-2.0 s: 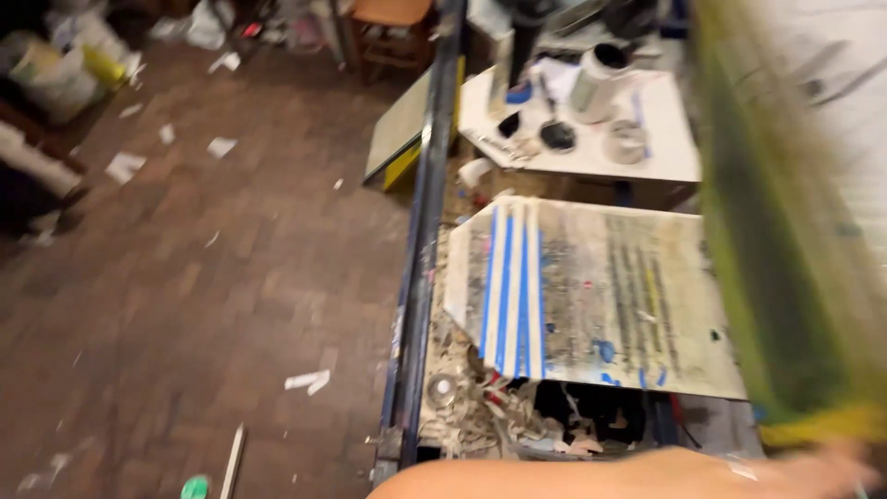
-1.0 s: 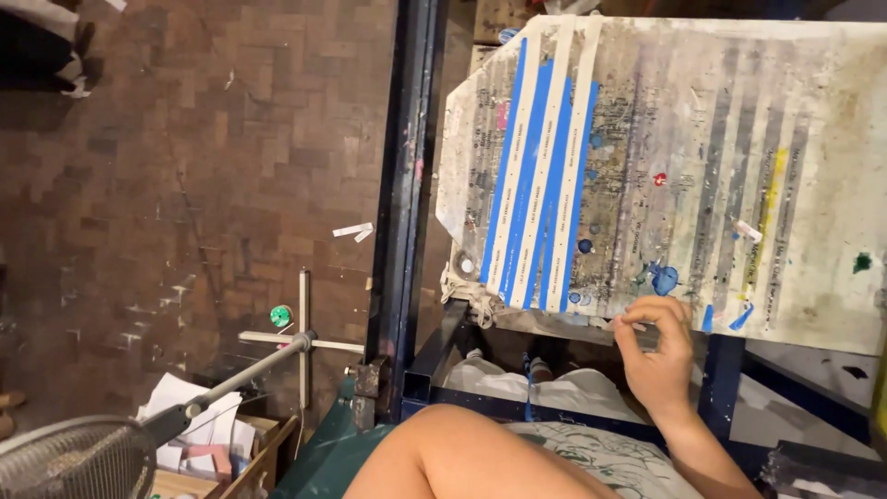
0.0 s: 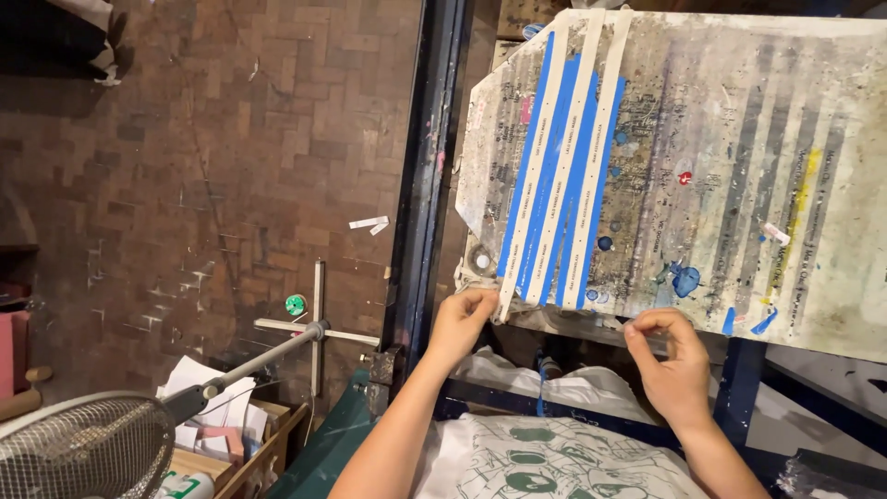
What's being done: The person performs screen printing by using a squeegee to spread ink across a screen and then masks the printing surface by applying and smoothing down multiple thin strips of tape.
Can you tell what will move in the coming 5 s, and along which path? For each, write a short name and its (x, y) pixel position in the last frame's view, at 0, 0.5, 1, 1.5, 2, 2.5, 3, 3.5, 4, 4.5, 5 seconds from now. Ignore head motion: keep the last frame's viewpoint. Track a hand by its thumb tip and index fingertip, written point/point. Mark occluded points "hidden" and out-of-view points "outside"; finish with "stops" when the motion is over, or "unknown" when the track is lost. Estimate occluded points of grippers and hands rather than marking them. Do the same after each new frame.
cream printed fabric ribbon: (535, 161) (538, 166) (562, 181) (505, 188) stops
left hand: (493, 297)/(504, 299) (502, 298)/(508, 301) (468, 354)/(472, 347) (494, 296)/(508, 290) (505, 294)/(508, 285) (507, 295)/(509, 285) (504, 296)/(506, 283) (505, 296)/(506, 284) stops
right hand: (629, 331)/(633, 326) (553, 240)/(518, 250) (573, 129)/(554, 132) (503, 276)/(512, 258) (516, 259)/(534, 247) (515, 256)/(530, 242) stops

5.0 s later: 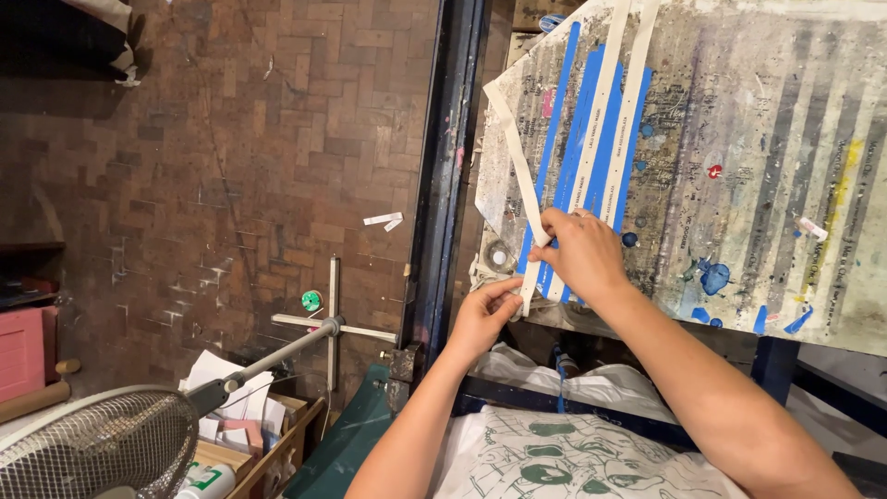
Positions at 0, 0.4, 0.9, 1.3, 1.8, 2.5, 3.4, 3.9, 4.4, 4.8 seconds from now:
cream printed fabric ribbon: (524, 180) (525, 180) (520, 163) (550, 139) (561, 138) (557, 137) (558, 136) (560, 141) (555, 157) (559, 163)
left hand: (522, 301)/(523, 281) (522, 297)/(520, 275) (540, 228)/(540, 207) outside/(599, 3) (597, 23)/outside (592, 28)/outside (591, 27)/outside (596, 79)/(586, 34) (567, 144)/(584, 37) (571, 141)/(596, 9)
right hand: (536, 257)/(546, 236) (532, 257)/(542, 246) (533, 265)/(542, 272) (550, 266)/(538, 266) (551, 275)/(538, 269) (538, 270)/(539, 225) (532, 268)/(546, 207) (533, 270)/(551, 182) (530, 274)/(546, 193) (531, 344)/(534, 278)

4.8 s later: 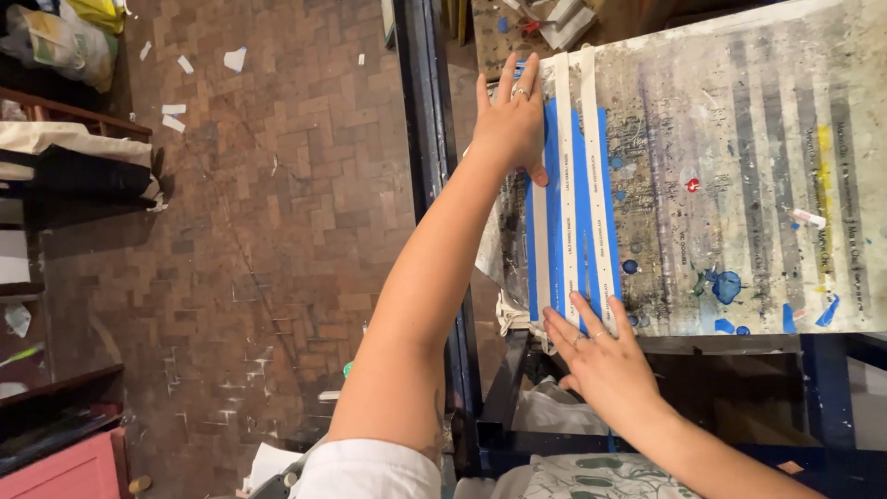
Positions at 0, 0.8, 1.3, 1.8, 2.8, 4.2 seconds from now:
cream printed fabric ribbon: (568, 191) (568, 191) (568, 191) (565, 202) (607, 240) (567, 216)
left hand: (545, 187)/(535, 71) (544, 186)/(530, 61) (548, 212)/(538, 143) (545, 384)/(561, 350) (641, 378)/(688, 359) (571, 347)/(574, 344)
right hand: (560, 386)/(545, 321) (542, 378)/(536, 320) (591, 403)/(578, 364) (580, 376)/(572, 348) (661, 412)/(655, 417) (569, 330)/(583, 312)

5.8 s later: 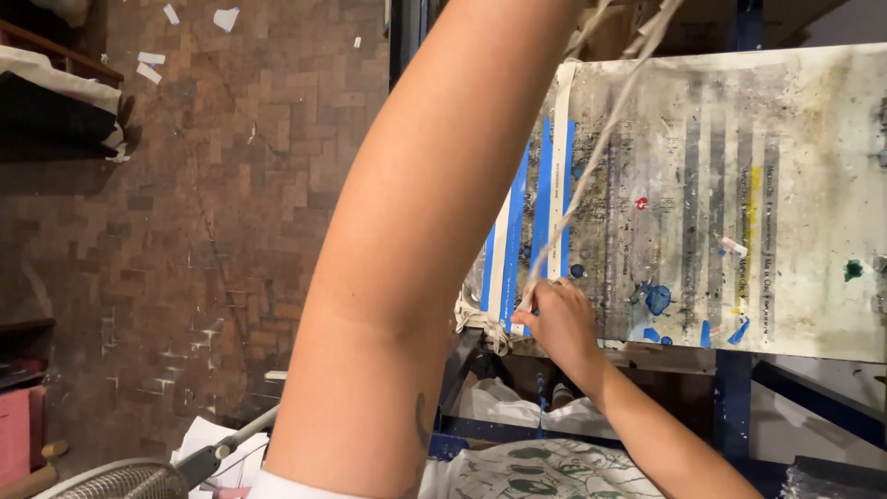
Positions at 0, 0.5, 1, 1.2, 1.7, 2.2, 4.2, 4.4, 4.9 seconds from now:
cream printed fabric ribbon: (585, 180) (524, 203) (511, 198) (500, 197) (505, 206) (473, 186) (428, 185) (464, 202) (477, 230)
right hand: (510, 323)/(531, 311) (513, 322)/(531, 310) (503, 317)/(521, 306) (509, 321)/(527, 311) (518, 319)/(537, 292) (509, 321)/(521, 305) (523, 322)/(522, 317) (523, 320)/(522, 316) (527, 326)/(521, 306)

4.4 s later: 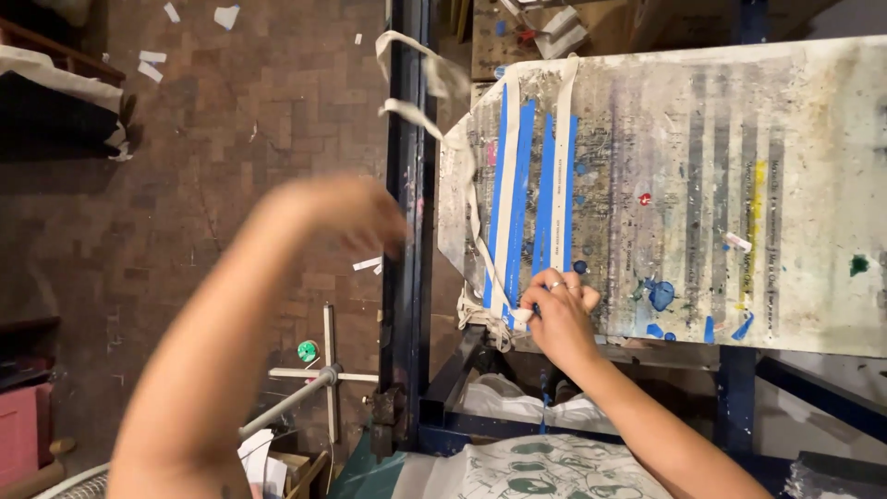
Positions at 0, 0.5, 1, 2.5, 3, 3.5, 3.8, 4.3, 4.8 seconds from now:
cream printed fabric ribbon: (471, 201) (485, 229) (497, 217) (487, 225) (493, 247) (505, 221) (537, 203) (522, 191) (520, 225)
left hand: (399, 227)/(398, 221) (533, 326)/(537, 331) (555, 318)/(547, 320) (541, 313)/(536, 305) (501, 252)/(516, 244) (494, 127)/(479, 73) (554, 88)/(534, 0) (527, 29)/outside (555, 204)/(518, 204)
right hand: (530, 320)/(530, 316) (534, 325)/(528, 306) (535, 321)/(537, 289) (532, 316)/(537, 303) (522, 316)/(532, 297) (517, 318)/(534, 278) (518, 317)/(533, 271) (518, 318)/(530, 278) (519, 320)/(534, 280)

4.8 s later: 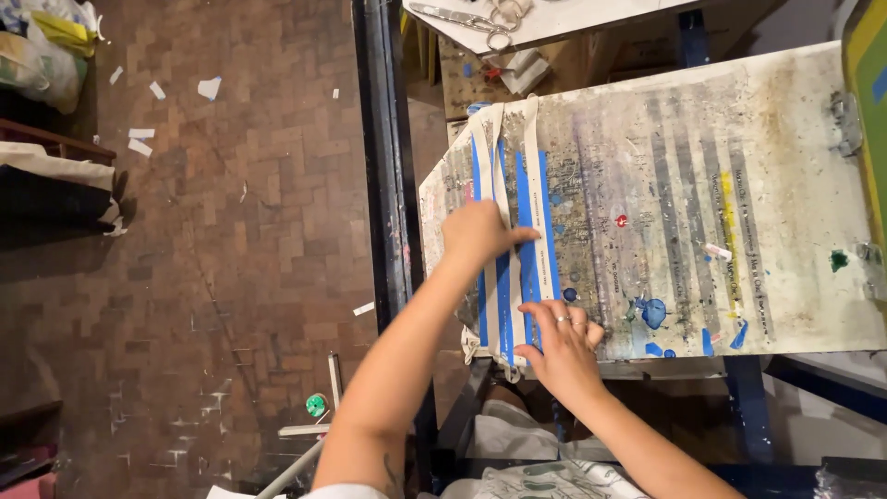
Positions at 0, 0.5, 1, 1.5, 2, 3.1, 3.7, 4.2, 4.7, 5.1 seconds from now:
cream printed fabric ribbon: (491, 291) (491, 291) (491, 291) (491, 291) (491, 291) (491, 291) (491, 291) (495, 190) (501, 178) (502, 154)
cream printed fabric ribbon: (503, 256) (524, 248) (525, 224) (520, 227) (509, 243) (514, 261) (526, 215) stops
left hand: (532, 234)/(497, 237) (542, 144)/(532, 134) (511, 118)/(479, 51) (513, 117)/(494, 98) (520, 224)/(508, 124) (516, 235)/(513, 118) (511, 196)/(476, 158) (474, 120)/(458, 99) (496, 121)/(460, 67) (495, 122)/(480, 112)
right hand: (516, 351)/(524, 309) (515, 354)/(524, 310) (515, 351)/(518, 304) (520, 349)/(513, 287) (510, 360)/(515, 271) (538, 402)/(513, 349) (500, 358)/(498, 309) (449, 297)/(480, 232) (442, 300)/(479, 233) (435, 259)/(478, 187)

